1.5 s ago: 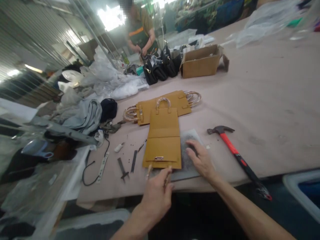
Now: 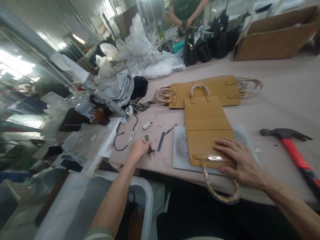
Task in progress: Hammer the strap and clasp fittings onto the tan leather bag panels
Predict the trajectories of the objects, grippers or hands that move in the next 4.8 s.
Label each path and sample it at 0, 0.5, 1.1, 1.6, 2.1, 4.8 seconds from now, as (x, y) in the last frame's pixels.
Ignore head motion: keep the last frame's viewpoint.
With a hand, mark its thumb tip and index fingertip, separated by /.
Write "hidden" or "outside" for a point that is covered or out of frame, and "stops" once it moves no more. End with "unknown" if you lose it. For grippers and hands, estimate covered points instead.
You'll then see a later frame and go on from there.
wide two-pronged metal punch: (149, 145) (153, 142) (183, 142) (183, 144) (185, 145) (194, 152)
left hand: (151, 142)/(147, 147) (158, 145)/(155, 146) (191, 146)/(191, 144) (190, 148)/(191, 146) (193, 151)/(193, 149) (198, 158)/(200, 156)

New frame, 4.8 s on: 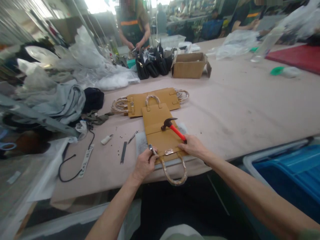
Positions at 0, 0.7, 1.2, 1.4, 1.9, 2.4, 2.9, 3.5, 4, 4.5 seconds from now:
claw hammer with red and black handle: hidden (185, 141) (195, 139) (196, 138) (194, 138) (194, 139) (192, 140) (193, 140) (193, 140) (228, 134)
wide two-pronged metal punch: (153, 151) (158, 150) (171, 137) (171, 139) (170, 140) (172, 140) (173, 139) (171, 139) (176, 141) (179, 141)
left hand: (156, 155)/(158, 152) (158, 152)/(159, 150) (177, 140)/(176, 139) (178, 142)/(177, 140) (178, 142)/(177, 141) (179, 142)/(178, 141) (180, 142)/(179, 141) (179, 142)/(178, 142) (181, 145)/(183, 143) (182, 147)/(184, 145)

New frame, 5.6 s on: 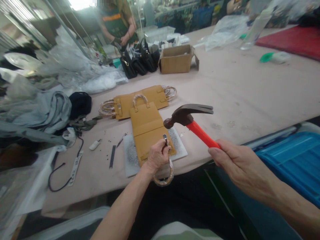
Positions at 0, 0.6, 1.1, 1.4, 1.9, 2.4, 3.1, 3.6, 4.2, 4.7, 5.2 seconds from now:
claw hammer with red and black handle: (218, 148) (269, 120) (212, 145) (211, 135) (198, 137) stops
wide two-pronged metal punch: (166, 141) (167, 139) (168, 141) (168, 143) (169, 140) (109, 141) (97, 166) stops
left hand: (168, 147)/(170, 146) (168, 147)/(170, 147) (168, 147)/(169, 148) (169, 147)/(170, 147) (169, 146)/(170, 146) (116, 142)/(118, 145) (143, 159)/(145, 159) (139, 162)/(145, 163) (142, 164)/(147, 158) (138, 163)/(144, 159) (114, 159)/(117, 156)
right hand: (210, 147)/(221, 161) (236, 126)/(240, 142) (214, 141)/(225, 154) (205, 135)/(213, 145) (170, 151)/(166, 141) (170, 152)/(167, 142) (168, 150)/(165, 150) (170, 150)/(168, 153) (170, 154)/(161, 153) (166, 148)/(160, 141) (166, 148)/(161, 141)

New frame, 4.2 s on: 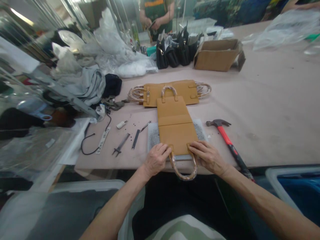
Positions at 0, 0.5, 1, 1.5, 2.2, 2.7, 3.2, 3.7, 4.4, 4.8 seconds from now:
narrow flat dark metal punch: (135, 139) (135, 139) (138, 136) (138, 137) (161, 140) (160, 140) (161, 140) (165, 144) stops
left hand: (167, 154)/(173, 150) (163, 152)/(168, 150) (140, 143)/(142, 140) (139, 141)/(137, 142) (166, 140)/(163, 138) (167, 140)/(163, 138) (169, 140)/(166, 138) (170, 143)/(171, 141) (172, 144)/(173, 142) (172, 145)/(175, 143)
right hand: (198, 153)/(188, 149) (193, 146)/(187, 138) stops

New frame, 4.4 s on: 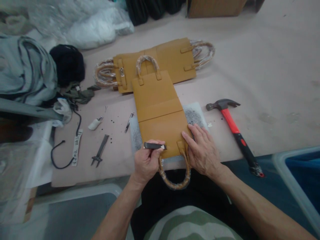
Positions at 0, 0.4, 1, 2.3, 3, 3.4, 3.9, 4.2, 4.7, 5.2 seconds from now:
claw hammer with red and black handle: (237, 133) (237, 133) (239, 135) (240, 202) (197, 134) (193, 130) stops
narrow flat dark metal punch: (154, 146) (158, 147) (162, 150) (162, 151) (161, 153) (162, 158) (154, 148) (160, 148) (162, 146) (156, 146)
left hand: (160, 147)/(162, 144) (161, 148)/(164, 146) (164, 149)/(167, 147) (166, 148)/(168, 149) (167, 150)/(169, 146) (165, 152)/(168, 151) (159, 149)/(161, 146) (164, 149)/(165, 146) (166, 148)/(167, 145) (160, 148)/(162, 145)
right hand: (188, 146)/(182, 134) (190, 145)/(183, 135) (235, 137)/(237, 136) (232, 197)/(252, 201) (187, 136)/(193, 136) (183, 134)/(189, 130) stops

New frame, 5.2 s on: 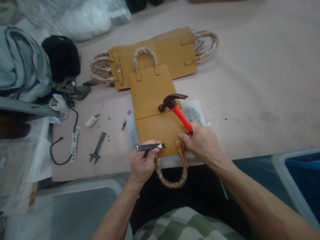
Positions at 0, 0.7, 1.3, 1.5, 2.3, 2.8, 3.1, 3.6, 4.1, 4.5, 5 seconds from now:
claw hammer with red and black handle: (191, 131) (192, 131) (192, 131) (192, 131) (195, 131) (241, 175) (288, 203) (255, 174) (245, 129) stops
narrow flat dark metal punch: (150, 147) (148, 146) (155, 145) (155, 145) (163, 143) (166, 143) (166, 141) (168, 141) (167, 142) (160, 140) (117, 132)
left hand: (156, 148)/(158, 144) (154, 147)/(156, 144) (161, 146)/(163, 143) (161, 146)/(163, 143) (166, 147)/(169, 145) (168, 146)/(170, 145) (168, 146)/(170, 146) (168, 146)/(171, 146) (168, 147)/(172, 146) (164, 142)/(167, 142) (119, 137)/(119, 138)
right hand: (181, 134)/(188, 131) (181, 133)/(188, 131) (181, 134)/(188, 130) (182, 133)/(188, 130) (182, 130)/(187, 134) (230, 174)/(239, 179) (265, 200)/(259, 198) (235, 168)/(239, 174) (226, 125)/(224, 120) (181, 141)/(176, 129) (183, 140)/(179, 129)

